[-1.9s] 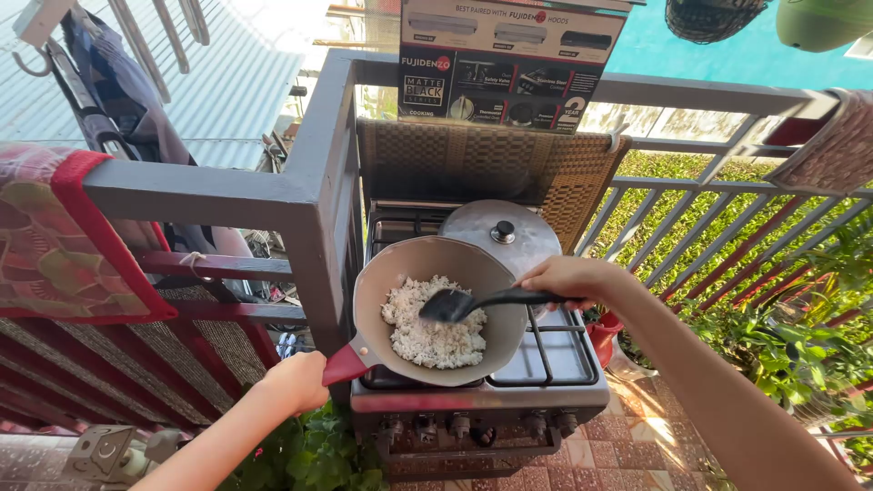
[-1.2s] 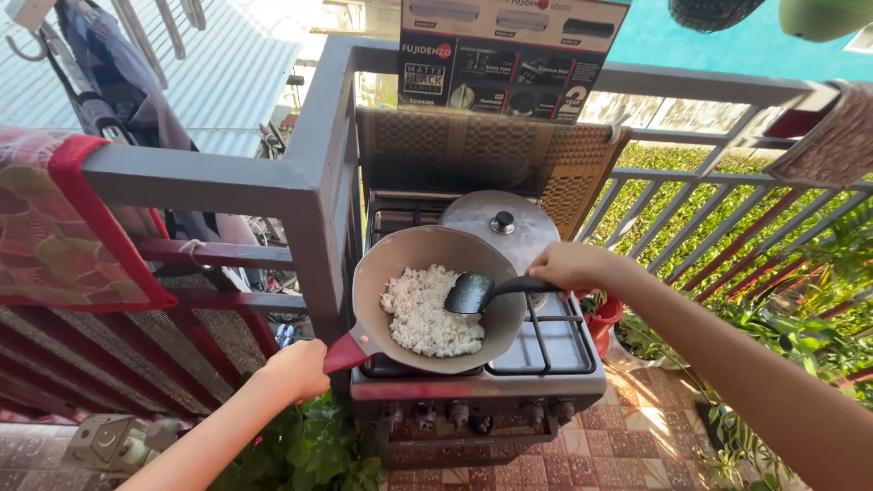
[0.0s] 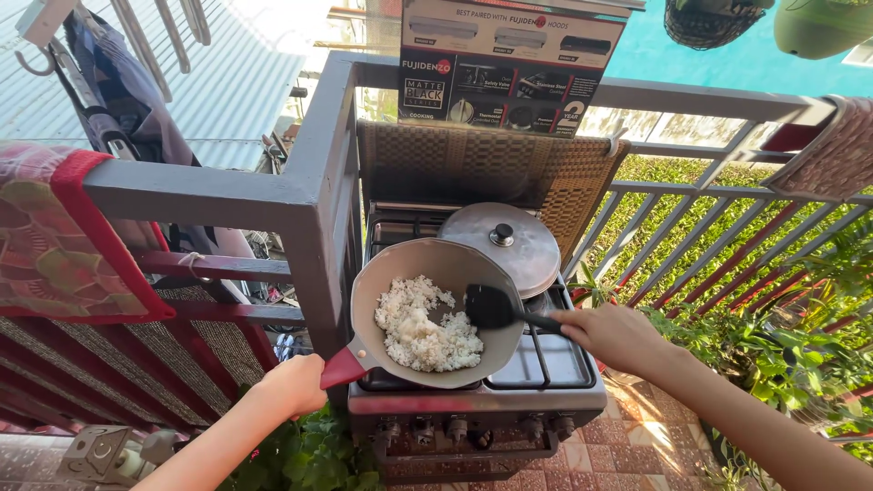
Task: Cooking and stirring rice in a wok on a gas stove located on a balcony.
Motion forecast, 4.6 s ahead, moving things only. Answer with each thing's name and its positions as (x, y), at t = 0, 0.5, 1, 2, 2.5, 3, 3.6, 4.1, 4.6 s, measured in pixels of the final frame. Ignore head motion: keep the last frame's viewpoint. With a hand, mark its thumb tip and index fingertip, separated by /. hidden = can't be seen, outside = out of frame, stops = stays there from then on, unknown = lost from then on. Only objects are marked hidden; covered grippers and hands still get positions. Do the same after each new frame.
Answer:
black plastic spatula: (514, 315) (467, 337) (457, 324) (466, 332) (478, 324) (497, 337) (462, 337) (458, 320) (448, 317)
right hand: (564, 328)/(551, 316) (517, 344)/(502, 335) (511, 347)/(499, 329) (508, 345)/(502, 335) (525, 305)/(516, 308) (534, 312)/(545, 327) (502, 318)/(497, 327) (515, 359)/(500, 334) (530, 355)/(485, 329)

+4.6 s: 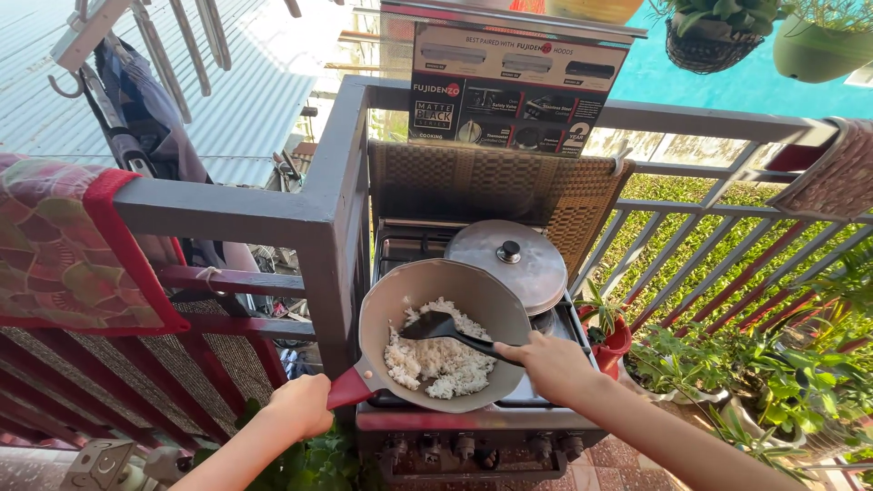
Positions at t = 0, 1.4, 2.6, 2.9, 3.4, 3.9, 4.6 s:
black plastic spatula: (457, 334) (483, 343) (499, 356) (498, 365) (475, 364) (461, 333) (459, 346)
right hand: (540, 371)/(494, 345) (558, 375)/(517, 352) (597, 378)/(543, 362) (589, 389)/(534, 370) (552, 409)/(512, 376) (542, 375)/(500, 345) (537, 388)/(494, 358)

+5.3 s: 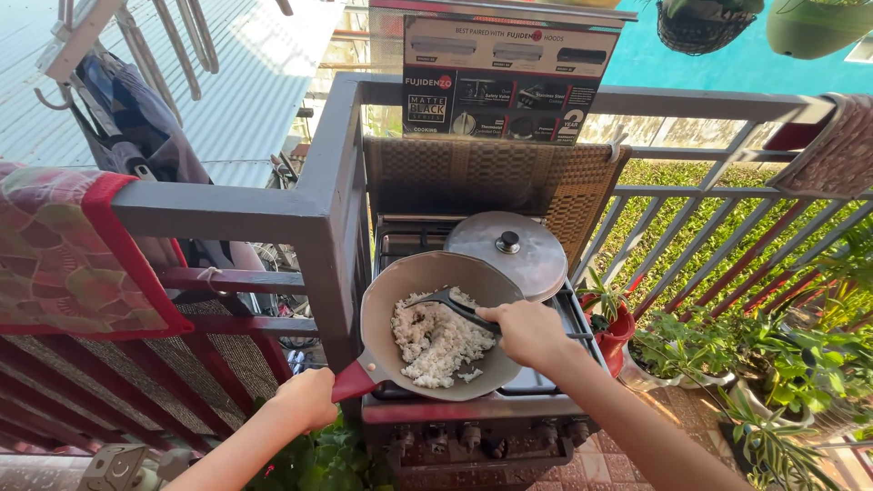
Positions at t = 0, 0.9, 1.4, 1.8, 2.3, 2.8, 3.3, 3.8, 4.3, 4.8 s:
black plastic spatula: (452, 304) (460, 351) (478, 347) (473, 376) (485, 358) (495, 337) (506, 341) (501, 347) (477, 328) (459, 307)
left hand: (316, 410)/(319, 402) (313, 412)/(317, 403) (318, 408)/(319, 399) (316, 409)/(317, 403) (338, 412)/(318, 377) (348, 400)/(346, 371) (344, 405)/(340, 380) (344, 403)/(339, 373) (346, 402)/(334, 372) (343, 403)/(331, 372)
right hand: (514, 337)/(479, 313) (524, 379)/(486, 361) (558, 386)/(515, 359) (556, 420)/(512, 390) (567, 395)/(523, 367) (561, 379)/(525, 351) (580, 380)/(537, 353) (574, 375)/(535, 357) (538, 365)/(505, 339) (514, 341)/(484, 320)

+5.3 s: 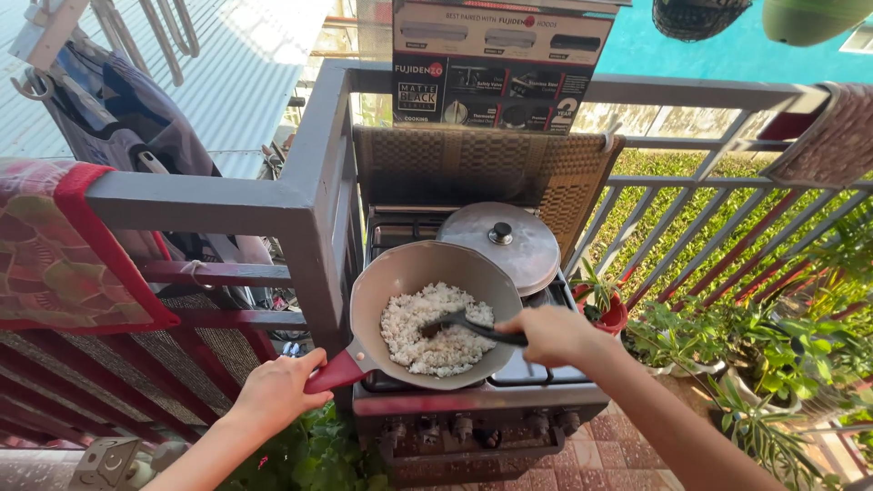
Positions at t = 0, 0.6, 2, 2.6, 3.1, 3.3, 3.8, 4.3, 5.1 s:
black plastic spatula: (467, 323) (504, 324) (459, 327) (480, 313) (497, 312) (493, 325) (473, 296) (455, 307) (425, 296)
left hand: (331, 396)/(319, 362) (335, 397)/(319, 364) (333, 395)/(323, 364) (333, 398)/(321, 367) (331, 404)/(321, 371) (332, 407)/(321, 372) (328, 409)/(318, 373) (319, 410)/(310, 374) (318, 411)/(306, 375)
right hand: (536, 353)/(498, 330) (536, 339)/(534, 347) (504, 367)/(504, 355) (519, 342)/(522, 331) (532, 345)/(531, 326) (548, 350)/(539, 334) (536, 281)/(530, 291) (539, 302)/(516, 287) (488, 235)/(463, 260)

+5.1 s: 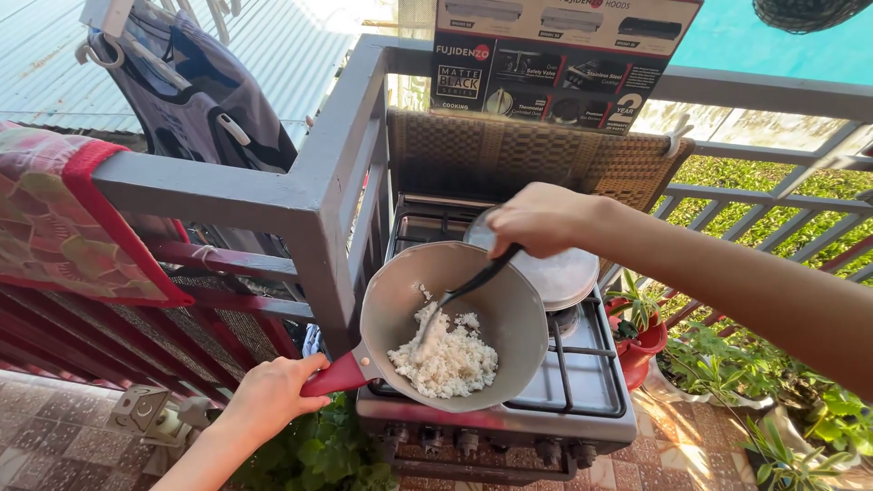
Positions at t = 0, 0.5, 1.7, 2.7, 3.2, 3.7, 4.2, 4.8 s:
black plastic spatula: (449, 297) (548, 294) (547, 335) (475, 334) (485, 324) (485, 332) stops
beige wok with red handle: (453, 326) (457, 322) (471, 316) stops
left hand: (329, 400)/(322, 361) (334, 400)/(328, 359) (351, 389)/(347, 356) (355, 383)/(352, 344) stops
right hand: (525, 239)/(495, 263) (604, 304)/(587, 282) (628, 338)/(605, 326) (561, 391)/(521, 358) (539, 356)/(531, 331) (539, 368)/(531, 350) stops

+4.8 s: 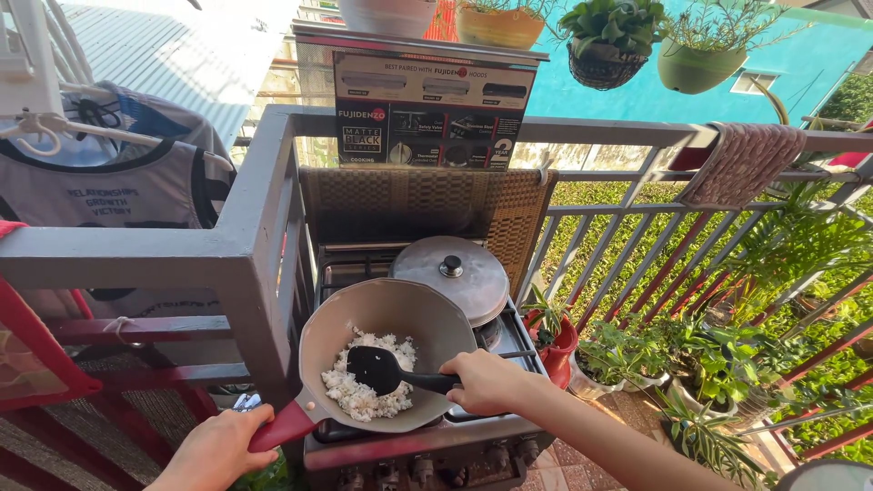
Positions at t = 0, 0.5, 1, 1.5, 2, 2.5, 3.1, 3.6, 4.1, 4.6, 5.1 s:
black plastic spatula: (401, 375) (406, 373) (408, 376) (407, 377) (412, 369) (427, 358) (420, 368) (437, 369) (423, 338) (433, 363) (433, 368)
right hand: (452, 400)/(445, 378) (454, 397)/(447, 378) (457, 399)/(449, 382) (455, 401)/(449, 383) (460, 384)/(458, 377) (474, 365)/(467, 354) (469, 371)/(461, 365) (491, 366)/(476, 358) (465, 328)/(453, 320) (463, 349)/(451, 353) (462, 372)/(460, 356)

